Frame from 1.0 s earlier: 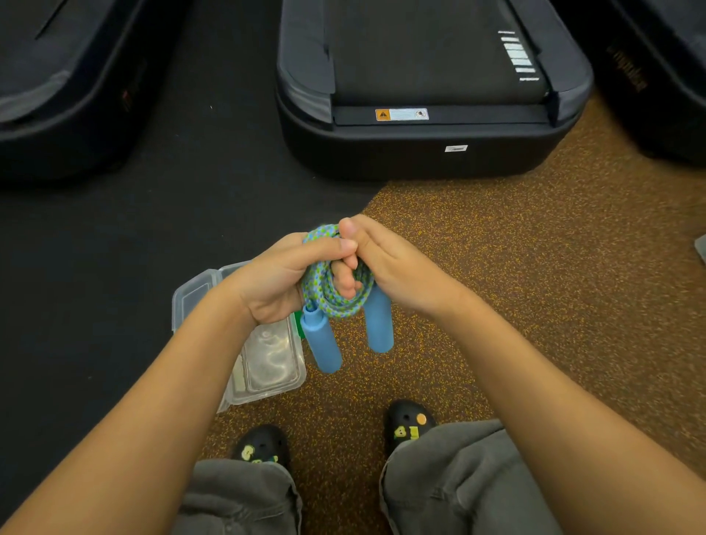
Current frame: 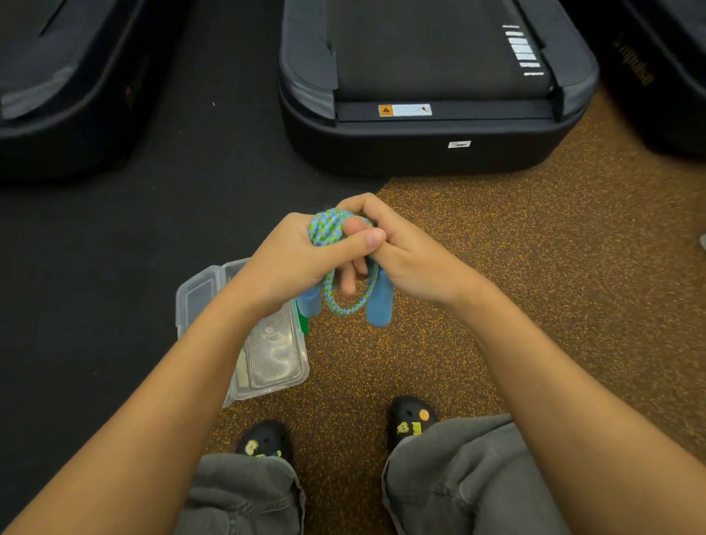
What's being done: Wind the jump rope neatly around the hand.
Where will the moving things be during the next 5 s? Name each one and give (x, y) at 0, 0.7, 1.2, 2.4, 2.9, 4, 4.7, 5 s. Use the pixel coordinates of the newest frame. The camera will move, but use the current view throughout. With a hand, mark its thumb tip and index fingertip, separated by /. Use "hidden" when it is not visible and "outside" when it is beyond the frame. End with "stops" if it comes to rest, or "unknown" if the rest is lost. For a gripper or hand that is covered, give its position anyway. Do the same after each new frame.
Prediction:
green jump rope with blue handles: hidden hidden hidden (392, 207) (412, 201) (356, 251) (315, 301) (235, 301)
left hand: (381, 234)/(365, 269) (371, 256)/(360, 268) (369, 225)/(352, 258) (353, 206)/(372, 196) (341, 216)/(356, 212) (355, 223)/(365, 215) (319, 220)/(304, 201) (231, 272)/(228, 252)
right hand: (340, 221)/(328, 223) (337, 216)/(340, 229) (370, 193)/(371, 206) (392, 174)/(368, 183) (426, 159)/(389, 169) (349, 216)/(335, 215) (317, 226)/(309, 231) (296, 230)/(283, 235)

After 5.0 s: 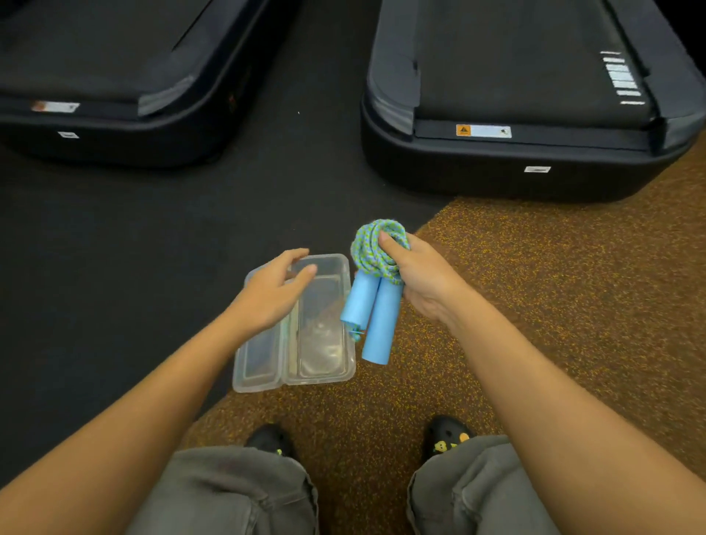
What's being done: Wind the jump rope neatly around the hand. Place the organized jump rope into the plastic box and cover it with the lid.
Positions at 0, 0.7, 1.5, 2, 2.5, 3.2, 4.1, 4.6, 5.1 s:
green jump rope with blue handles: (376, 279) (301, 307) (308, 320) stops
clear plastic box lid: (261, 333) (261, 333) (261, 333) (261, 333) (261, 333) (278, 312) (319, 317) stops
left hand: (314, 264)/(311, 246) (257, 320)/(250, 305) (261, 319)/(263, 313) (258, 321)/(260, 316) (247, 320)/(250, 316) (245, 311)/(252, 306) (284, 317)/(292, 311) (289, 320)/(286, 311) (289, 318)/(280, 313)
right hand: (376, 234)/(363, 237) (310, 287)/(311, 286) (314, 304)/(323, 302) (314, 294)/(325, 281) (279, 316)/(292, 309) (308, 306)/(308, 311) (351, 307)/(355, 302) (349, 310)/(357, 313) (345, 311)/(359, 313)

